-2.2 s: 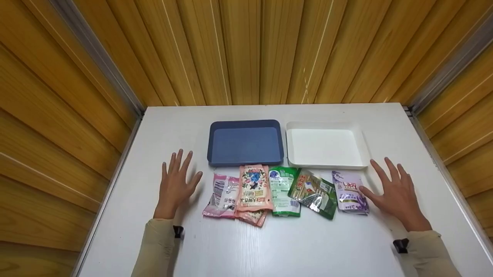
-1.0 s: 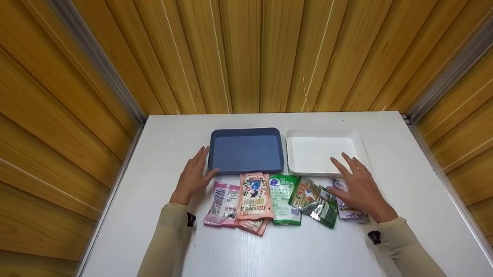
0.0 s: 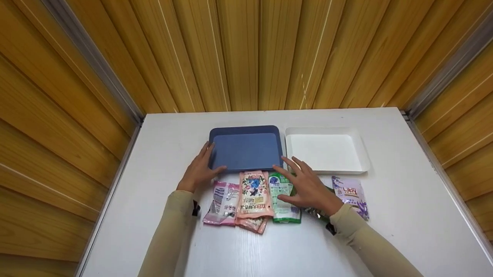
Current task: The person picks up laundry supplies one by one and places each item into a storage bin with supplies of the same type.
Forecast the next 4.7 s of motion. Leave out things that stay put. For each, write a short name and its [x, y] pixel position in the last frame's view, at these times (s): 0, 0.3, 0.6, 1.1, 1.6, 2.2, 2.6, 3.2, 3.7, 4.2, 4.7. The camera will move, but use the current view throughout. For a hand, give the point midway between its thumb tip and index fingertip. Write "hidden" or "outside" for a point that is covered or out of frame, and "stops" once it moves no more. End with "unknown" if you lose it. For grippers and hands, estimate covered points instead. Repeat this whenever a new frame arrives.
right hand: [280, 184] [269, 187] [259, 193] [248, 205] [248, 210] [247, 211] [248, 210] [253, 208] [250, 206] [254, 205] [256, 204]

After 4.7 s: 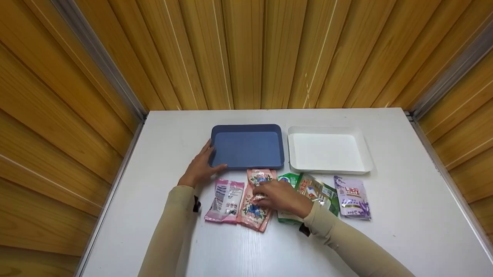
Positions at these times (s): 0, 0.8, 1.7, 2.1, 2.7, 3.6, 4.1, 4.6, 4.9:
peach floral detergent pouch: [261, 187] [262, 187] [262, 186] [262, 186] [261, 186] [259, 174] [261, 167] [260, 159] [260, 156]
right hand: [258, 203] [259, 201] [264, 202] [264, 204] [262, 206] [263, 193] [263, 184] [262, 175] [261, 171]

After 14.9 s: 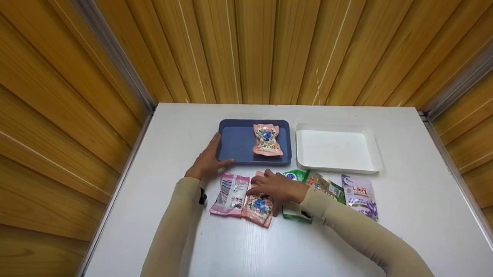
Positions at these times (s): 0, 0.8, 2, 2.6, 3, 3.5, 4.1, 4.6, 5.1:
peach floral detergent pouch: [260, 200] [259, 200] [254, 199] [252, 197] [251, 196] [251, 193] [250, 190] [252, 188] [252, 186]
right hand: [264, 208] [266, 204] [260, 199] [257, 197] [257, 196] [257, 193] [255, 191] [257, 189] [260, 186]

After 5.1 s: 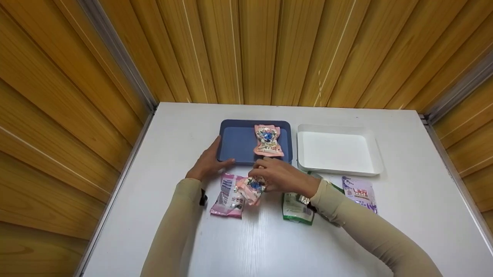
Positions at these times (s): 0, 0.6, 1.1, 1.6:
peach floral detergent pouch: [253, 187] [255, 182] [257, 176] [257, 173]
right hand: [261, 187] [263, 182] [264, 178] [263, 174]

